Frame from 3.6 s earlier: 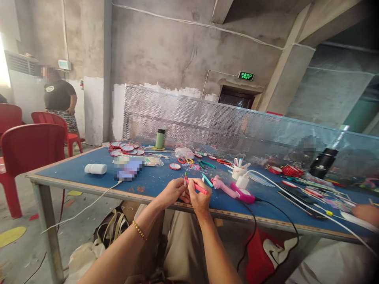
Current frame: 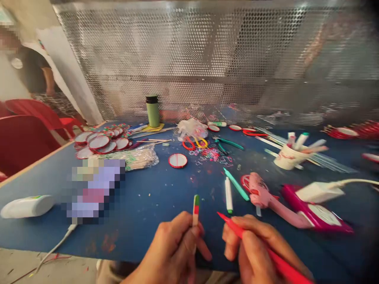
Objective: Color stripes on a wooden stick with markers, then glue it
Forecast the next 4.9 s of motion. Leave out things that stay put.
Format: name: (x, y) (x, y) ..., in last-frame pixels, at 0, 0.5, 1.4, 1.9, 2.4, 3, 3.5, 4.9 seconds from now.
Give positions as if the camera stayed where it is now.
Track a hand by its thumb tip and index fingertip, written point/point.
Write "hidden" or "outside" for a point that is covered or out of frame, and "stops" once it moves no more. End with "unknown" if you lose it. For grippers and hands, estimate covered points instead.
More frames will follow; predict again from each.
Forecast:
wooden stick with green and red stripes: (195, 222) (193, 228) (193, 231) (193, 230) (194, 230) (195, 231) (194, 231) (192, 228)
red marker: (265, 252) (247, 266) (236, 263) (240, 267) (239, 270) (233, 267) (237, 270) (246, 259)
left hand: (205, 225)/(207, 245) (204, 228)/(207, 242) (206, 230)/(204, 248) (207, 231)/(204, 248) (207, 232)/(203, 250) (207, 233)/(202, 251) (207, 231)/(203, 250) (204, 226)/(202, 240)
right hand: (244, 234)/(233, 227) (224, 233)/(213, 230) (214, 229)/(203, 231) (217, 231)/(206, 231) (215, 233)/(203, 232) (211, 234)/(199, 233) (213, 233)/(201, 232) (223, 226)/(211, 224)

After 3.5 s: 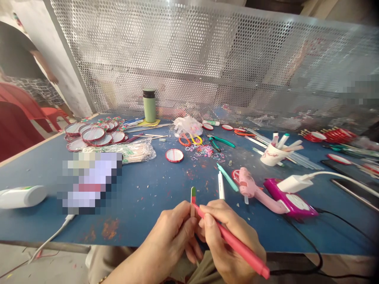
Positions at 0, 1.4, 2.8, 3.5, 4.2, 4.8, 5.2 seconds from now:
red marker: (230, 239) (238, 230) (238, 236) (234, 237) (232, 237) (233, 238) (235, 238)
left hand: (205, 212)/(199, 229) (202, 208)/(199, 221) (204, 212)/(201, 228) (207, 215)/(200, 234) stops
right hand: (210, 213)/(201, 212) (218, 207)/(209, 205) (218, 211)/(208, 209) (213, 211)/(205, 213) stops

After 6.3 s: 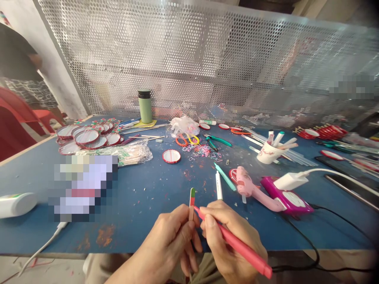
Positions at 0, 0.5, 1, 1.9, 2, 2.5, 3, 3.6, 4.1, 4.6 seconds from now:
wooden stick with green and red stripes: (191, 216) (191, 216) (191, 216) (191, 217) (191, 217) (191, 216) (190, 216) (190, 215) (169, 207) (172, 207)
red marker: (233, 241) (233, 240) (231, 239) (234, 242) (234, 242) (231, 239) (230, 240) (234, 243) (211, 226) (211, 214)
left hand: (204, 216)/(196, 236) (203, 214)/(196, 236) (203, 215)/(197, 237) (203, 215)/(197, 234) (202, 215)/(197, 233) (201, 216)/(197, 234) (202, 214)/(197, 233) (202, 216)/(198, 235) (180, 206)/(181, 221) (180, 203)/(184, 214)
right hand: (211, 215)/(201, 215) (211, 213)/(201, 216) (210, 214)/(200, 216) (213, 215)/(203, 216) (213, 215)/(204, 215) (212, 214)/(202, 217) (209, 214)/(198, 214) (212, 217)/(200, 219) (195, 202)/(185, 201) (191, 197)/(183, 197)

